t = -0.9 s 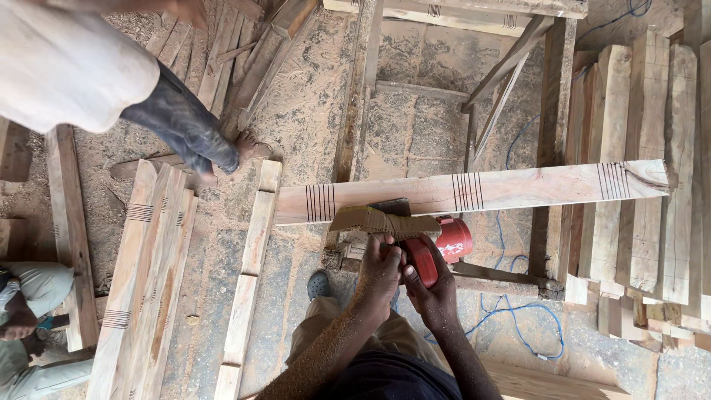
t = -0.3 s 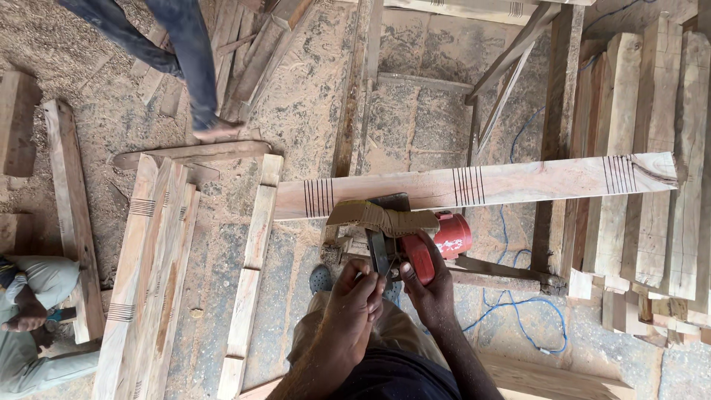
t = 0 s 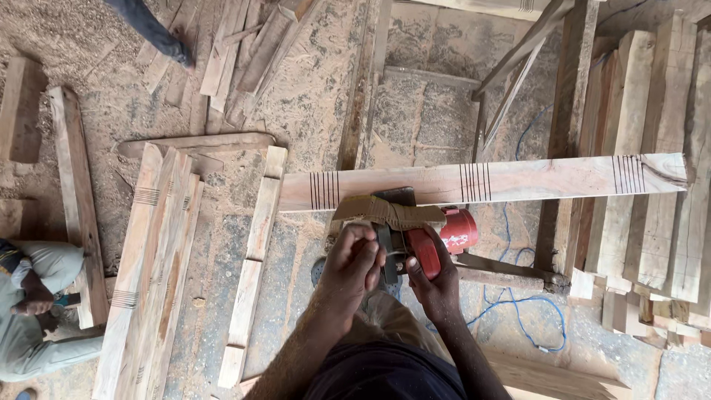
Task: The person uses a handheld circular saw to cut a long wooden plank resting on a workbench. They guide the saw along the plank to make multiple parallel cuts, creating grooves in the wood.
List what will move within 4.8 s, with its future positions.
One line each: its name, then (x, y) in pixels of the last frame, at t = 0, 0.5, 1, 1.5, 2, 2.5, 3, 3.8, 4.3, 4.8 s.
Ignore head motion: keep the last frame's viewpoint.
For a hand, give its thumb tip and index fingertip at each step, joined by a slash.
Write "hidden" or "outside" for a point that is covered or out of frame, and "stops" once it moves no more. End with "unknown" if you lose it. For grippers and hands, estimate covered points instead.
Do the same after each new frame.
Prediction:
red handheld circular saw: (422, 236) (420, 238) (417, 238) (416, 236) (421, 237) (419, 237) (445, 252) outside outside outside
long grooved wooden plank: (481, 182) (481, 182) (481, 182) (481, 182) (481, 182) (481, 182) (481, 182) (475, 185) (481, 162) (471, 181)
small flat brown wood piece: (388, 212) (398, 216) (359, 180) (229, 258) hidden hidden hidden hidden hidden hidden
left hand: (377, 244)/(379, 243) (374, 230)/(378, 202) (326, 179)/(338, 174) (215, 258)/(212, 273) (401, 244)/(406, 223) (363, 304)/(374, 298) (224, 324)/(219, 311) (422, 213)/(421, 157) (430, 201)/(431, 164) (411, 203)/(417, 158)
right hand: (410, 258)/(426, 228) (414, 258)/(425, 226) (415, 259)/(428, 228) (417, 259)/(431, 232) (416, 259)/(432, 228) (419, 256)/(430, 228) (481, 262)/(476, 230) (654, 393)/(636, 360) outside outside

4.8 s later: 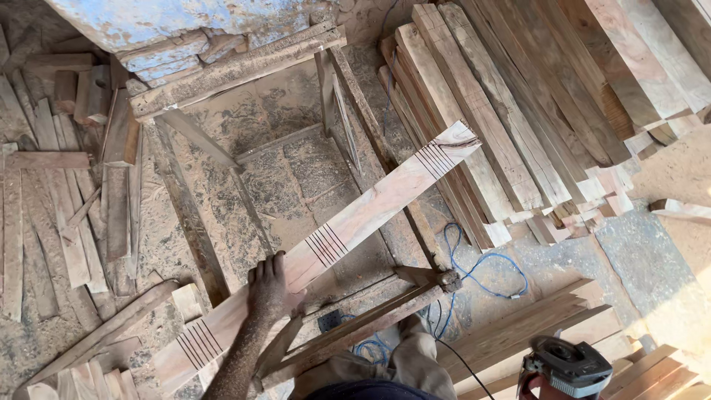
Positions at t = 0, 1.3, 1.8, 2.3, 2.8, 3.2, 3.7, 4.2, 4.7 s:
red handheld circular saw: (564, 370) (662, 218) (682, 50) (672, 26) (672, 27) (669, 33) (645, 39) hidden hidden
long grooved wooden plank: (328, 246) (323, 247) (349, 220) (354, 212) (359, 209) (354, 218) (355, 220) (340, 231) (340, 239)
left hand: (301, 287)/(279, 248) (308, 284)/(267, 246) (369, 238)/(314, 224) (370, 240)/(316, 223) (375, 237)/(318, 221) (372, 241)/(316, 226) (368, 235)/(317, 226) (361, 255)/(327, 232) (145, 360)/(161, 356)
right hand: (586, 347)/(572, 333) (699, 241)/(684, 221) (701, 60)/(699, 36) (696, 35)/(687, 19) (693, 35)/(692, 17) (678, 59)/(692, 47) (695, 90)/outside (432, 236)/(423, 232) (345, 256)/(339, 260)

